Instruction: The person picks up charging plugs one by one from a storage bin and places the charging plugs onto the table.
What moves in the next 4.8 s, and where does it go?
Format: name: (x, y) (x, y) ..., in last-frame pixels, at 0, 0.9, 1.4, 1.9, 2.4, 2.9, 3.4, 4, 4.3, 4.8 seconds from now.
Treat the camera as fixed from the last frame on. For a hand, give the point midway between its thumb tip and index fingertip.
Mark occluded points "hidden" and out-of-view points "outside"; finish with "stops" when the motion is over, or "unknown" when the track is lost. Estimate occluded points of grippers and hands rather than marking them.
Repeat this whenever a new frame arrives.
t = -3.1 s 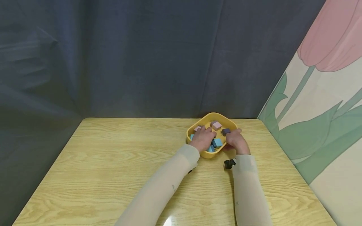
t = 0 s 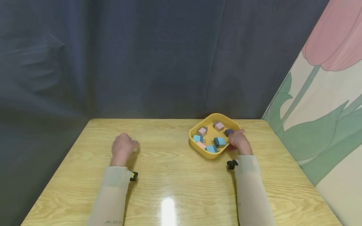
left hand: (139, 147) (142, 149) (142, 150) (142, 149) (142, 148) (139, 140) (145, 134) (196, 132) (210, 133) (212, 139)

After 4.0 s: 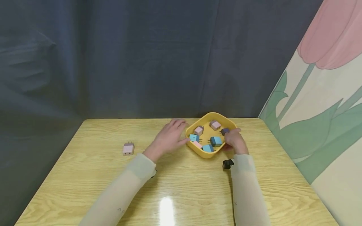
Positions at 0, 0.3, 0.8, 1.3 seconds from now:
left hand: (192, 132) (207, 132) (209, 139) (208, 140)

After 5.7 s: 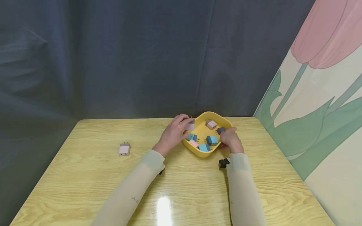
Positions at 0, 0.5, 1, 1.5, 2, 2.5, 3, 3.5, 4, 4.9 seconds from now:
pink and gray charging plug: (190, 126) (164, 131) (152, 135) (146, 140) (143, 146) stops
left hand: (194, 125) (169, 131) (156, 136) (151, 140) (148, 146) (148, 148) (148, 148) (147, 147) (147, 146) (149, 144)

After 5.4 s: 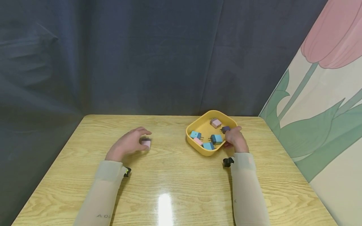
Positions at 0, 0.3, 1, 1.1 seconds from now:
left hand: (154, 140) (155, 140) (198, 135) (204, 137)

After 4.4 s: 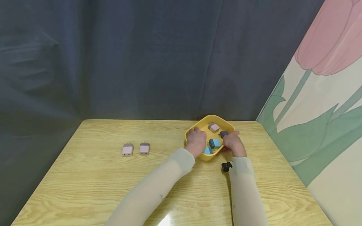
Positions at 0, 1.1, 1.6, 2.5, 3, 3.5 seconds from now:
light pink charging plug: hidden hidden (202, 141) (198, 136) (196, 135) (186, 133)
left hand: (205, 140) (207, 147) (206, 145) (204, 136) (203, 134) (191, 132)

